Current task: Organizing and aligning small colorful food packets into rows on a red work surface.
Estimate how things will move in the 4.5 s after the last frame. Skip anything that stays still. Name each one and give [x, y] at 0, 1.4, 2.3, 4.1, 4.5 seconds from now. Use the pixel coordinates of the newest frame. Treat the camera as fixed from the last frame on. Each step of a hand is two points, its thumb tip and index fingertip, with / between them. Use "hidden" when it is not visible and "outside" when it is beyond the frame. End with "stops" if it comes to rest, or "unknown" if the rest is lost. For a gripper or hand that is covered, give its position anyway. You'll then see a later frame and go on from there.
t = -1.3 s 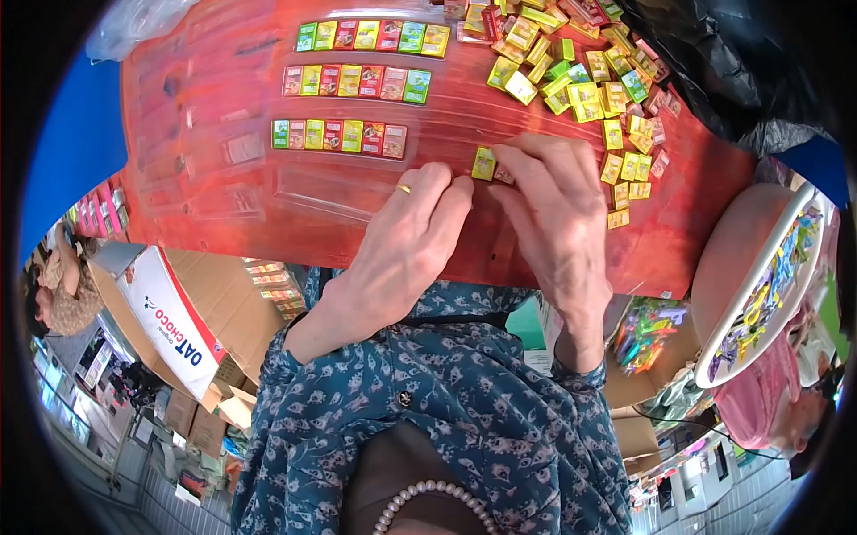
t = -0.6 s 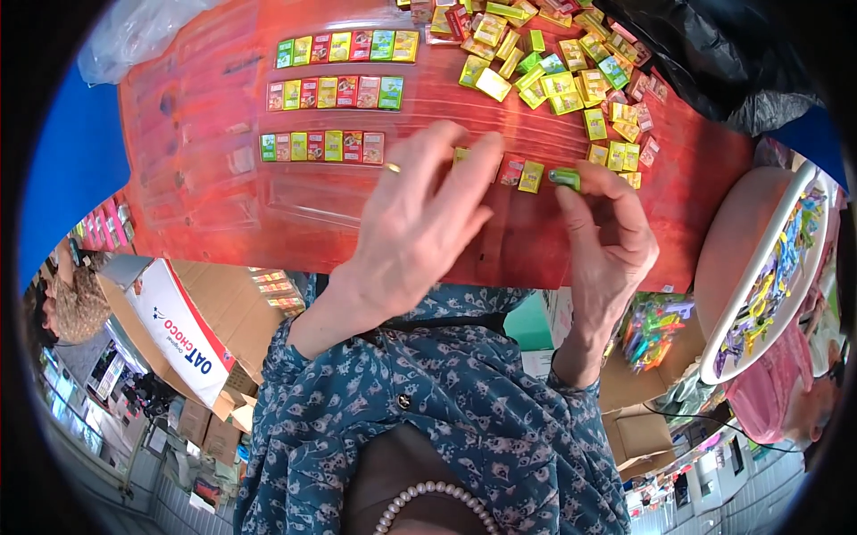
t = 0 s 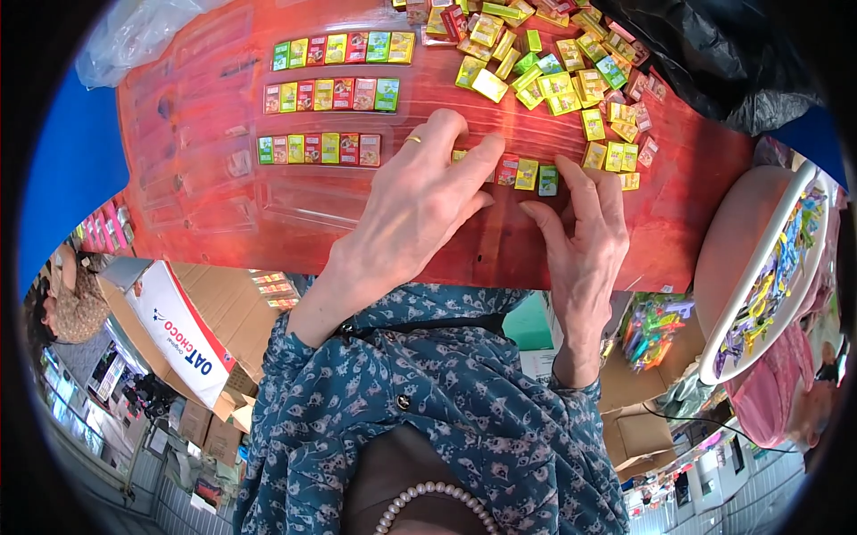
yellow packet: [459, 156] [274, 213] [276, 202] hidden [270, 194]
red packet: [508, 170] [318, 209] [331, 203] [305, 200] [302, 196]
yellow packet: [526, 174] [333, 215] [340, 211] hidden [324, 198]
green packet: [548, 179] hidden [331, 225] [335, 205] [337, 200]
left hand: [476, 195]/[498, 139] [305, 226]/[306, 192] [360, 274]/[332, 196] [363, 252]/[324, 186] [358, 245]/[319, 185]
right hand: [532, 203]/[560, 165] [344, 224]/[330, 186] [367, 227]/[357, 208] [600, 190]/[638, 166] [628, 156]/[657, 138]

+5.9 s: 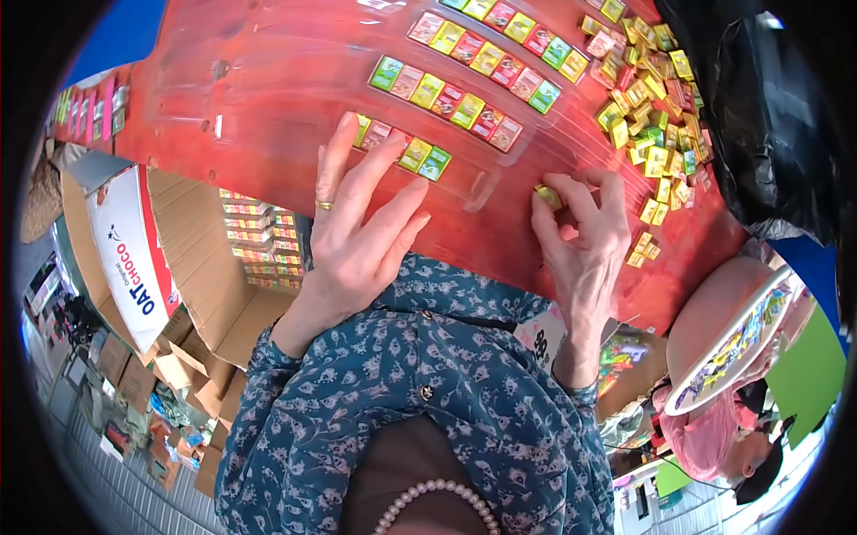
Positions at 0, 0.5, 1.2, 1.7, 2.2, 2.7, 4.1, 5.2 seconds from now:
yellow packet: [548, 198] [548, 202] [528, 211] [480, 204] [533, 204] [549, 205] [547, 230] [579, 217]
pink packet: hidden [558, 180] [542, 195] [485, 186] [527, 187] hidden hidden hidden
left hand: [414, 216]/[417, 187] [343, 187]/[340, 163] [391, 199]/[392, 177] [412, 209]/[415, 181] [453, 222]/[464, 197] [525, 242]/[545, 209] [527, 205]/[571, 187] [533, 225]/[569, 190]
right hand: [544, 205]/[554, 184] [551, 215]/[570, 165] [528, 218]/[546, 183] [495, 218]/[498, 184] [623, 180]/[620, 142] [656, 151]/[663, 138] [546, 246]/[560, 207] [568, 239]/[591, 235]

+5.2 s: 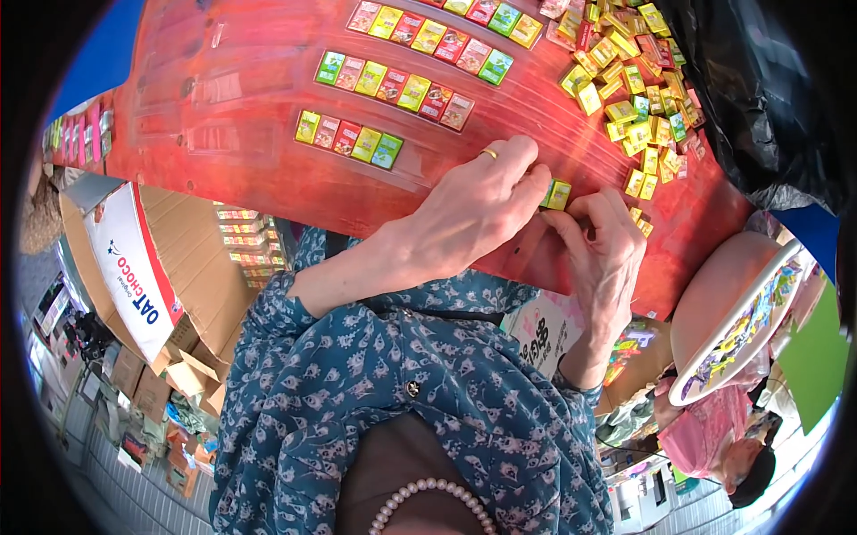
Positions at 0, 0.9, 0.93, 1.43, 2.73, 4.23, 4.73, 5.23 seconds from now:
yellow packet: [307, 127] [307, 127] [307, 127] [307, 127] [363, 141] [353, 137] [358, 137] [340, 132]
pink packet: [327, 132] [327, 132] [327, 132] [327, 132] [386, 149] hidden [380, 148] [380, 148]
red packet: [345, 138] [345, 138] [345, 138] [345, 138] [396, 157] [374, 149] stops
yellow packet: [366, 144] [366, 144] [366, 144] [366, 144] [420, 163] [408, 160] stops
green packet: [386, 151] [386, 151] [386, 151] [386, 151] hidden [430, 173] stops
yellow packet: [557, 195] [531, 197] [530, 197] [513, 199] [464, 181] [483, 178] [495, 181] [495, 183]
pink packet: hidden hidden hidden [491, 187] [440, 172] [462, 166] [474, 167] [475, 168]
left hand: [510, 208]/[544, 167] [489, 210]/[540, 162] [488, 211]/[539, 163] [351, 183]/[333, 148] [365, 180]/[345, 150] [422, 170]/[383, 95] [356, 150]/[333, 126] [344, 141]/[329, 125]
right hand: [550, 220]/[574, 215] [526, 212]/[527, 179] [526, 211]/[526, 179] [498, 207]/[512, 171] [446, 193]/[460, 153] [466, 186]/[483, 153] [479, 189]/[496, 158] [478, 191]/[496, 159]

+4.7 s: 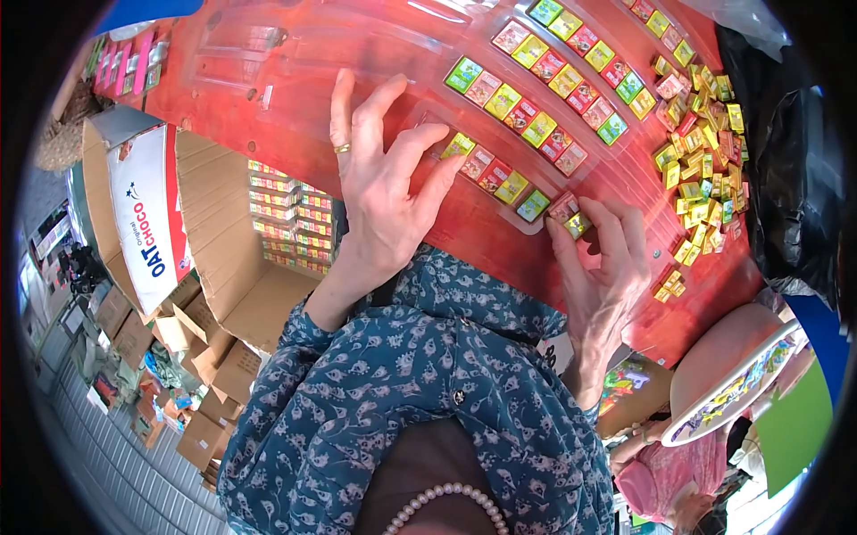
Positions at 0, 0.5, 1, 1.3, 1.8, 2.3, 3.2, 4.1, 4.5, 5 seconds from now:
yellow packet: [459, 147] [442, 137] hidden hidden hidden [432, 125] [439, 126] hidden hidden [457, 135]
yellow packet: [577, 225] [576, 226] [575, 227] [568, 219] [578, 213] [581, 216] [582, 218] [464, 144] [457, 139] [576, 211]
pink packet: [564, 209] [562, 209] [558, 209] [545, 200] [553, 190] [562, 196] [565, 200] [442, 126] stops
left hand: [451, 159]/[440, 130] [441, 146]/[434, 127] [480, 120]/[494, 102] [562, 118]/[583, 96] [636, 122]/[653, 91] [430, 163]/[467, 127] [441, 212]/[450, 142] [416, 171]/[422, 130] [423, 135]/[431, 111] [451, 169]/[444, 123]
right hand: [558, 227]/[581, 204] [555, 228]/[580, 204] [555, 229]/[583, 205] [551, 224]/[579, 198] [559, 216]/[585, 195] [563, 216]/[589, 195] [565, 217]/[592, 196] [457, 152]/[467, 139] [449, 153]/[459, 113] [557, 224]/[580, 188]

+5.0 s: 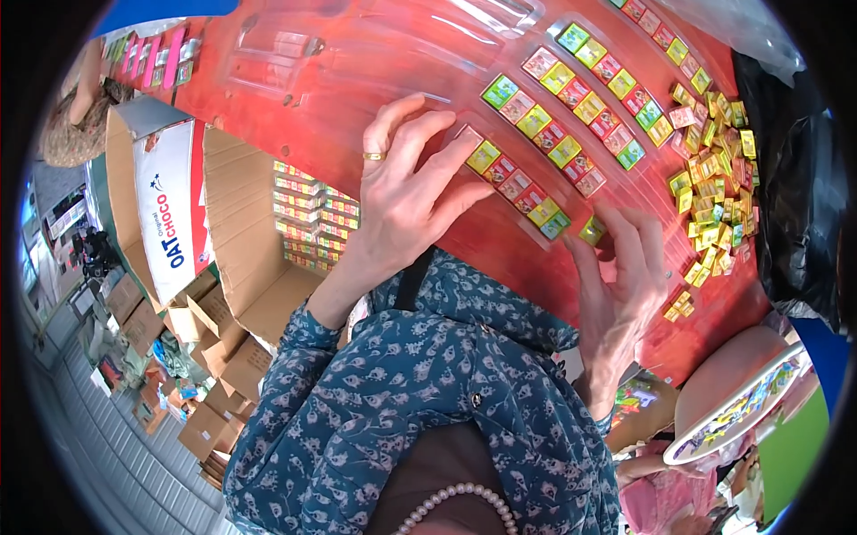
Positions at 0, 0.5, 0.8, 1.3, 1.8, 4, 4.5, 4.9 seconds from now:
yellow packet: [483, 156] [483, 156] [486, 149] [496, 137] stops
pink packet: [499, 171] [499, 171] [507, 164] [511, 150] stops
red packet: [516, 186] [516, 186] [525, 177] [536, 168] stops
yellow packet: [544, 213] [544, 213] [554, 201] [561, 195] stops
green packet: [556, 225] [556, 225] [567, 213] [574, 209] stops
yellow packet: [592, 230] [585, 243] [611, 237] [614, 230] [612, 226] hidden [615, 234] [612, 232]
green packet: hidden hidden hidden [627, 253] hidden [625, 244] [639, 247] [686, 240]
yellow packet: hidden hidden hidden hidden hidden hidden [650, 271] [667, 259]
clear plastic tray: [513, 185] [514, 181] [520, 175] [530, 169] stops
left hand: [476, 185]/[472, 141] [491, 258]/[515, 203] [498, 253]/[520, 197] [498, 249]/[527, 192] [500, 239]/[537, 188] [592, 242]/[624, 224] [606, 247]/[628, 224] [603, 246]/[625, 226]
right hand: [574, 242]/[597, 208] [569, 251]/[592, 225] [597, 246]/[624, 223] [603, 247]/[633, 219] [600, 243]/[627, 217] [657, 226]/[682, 208] [626, 271]/[641, 250] [640, 255]/[667, 241]

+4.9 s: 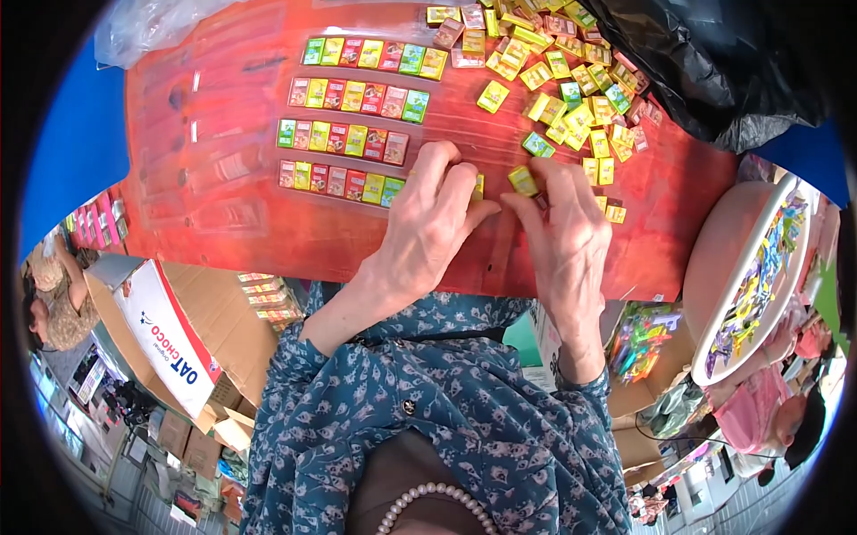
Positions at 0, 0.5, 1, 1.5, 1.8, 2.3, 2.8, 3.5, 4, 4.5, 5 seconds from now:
red packet: hidden [541, 200] [492, 199] hidden hidden hidden hidden hidden [505, 190] [505, 190] [513, 192]
pink packet: hidden hidden hidden hidden hidden [641, 115] [543, 191] [544, 188] [544, 188] hidden hidden
left hand: [484, 204]/[477, 173] [475, 212]/[481, 173] [467, 209]/[480, 172] [483, 211]/[501, 176] [488, 209]/[499, 168] [497, 207]/[508, 170] [502, 202]/[516, 168] [498, 213]/[507, 175] [482, 225]/[492, 156] [467, 225]/[475, 168] [492, 216]/[507, 167]
right hand: [521, 190]/[539, 159] [531, 216]/[549, 184] [508, 215]/[495, 172] [529, 207]/[534, 182] [541, 204]/[558, 179] [633, 126]/[639, 112] [544, 194]/[547, 175] [648, 106]/[641, 65] [619, 150]/[629, 124] [518, 220]/[515, 161] [533, 215]/[532, 166]

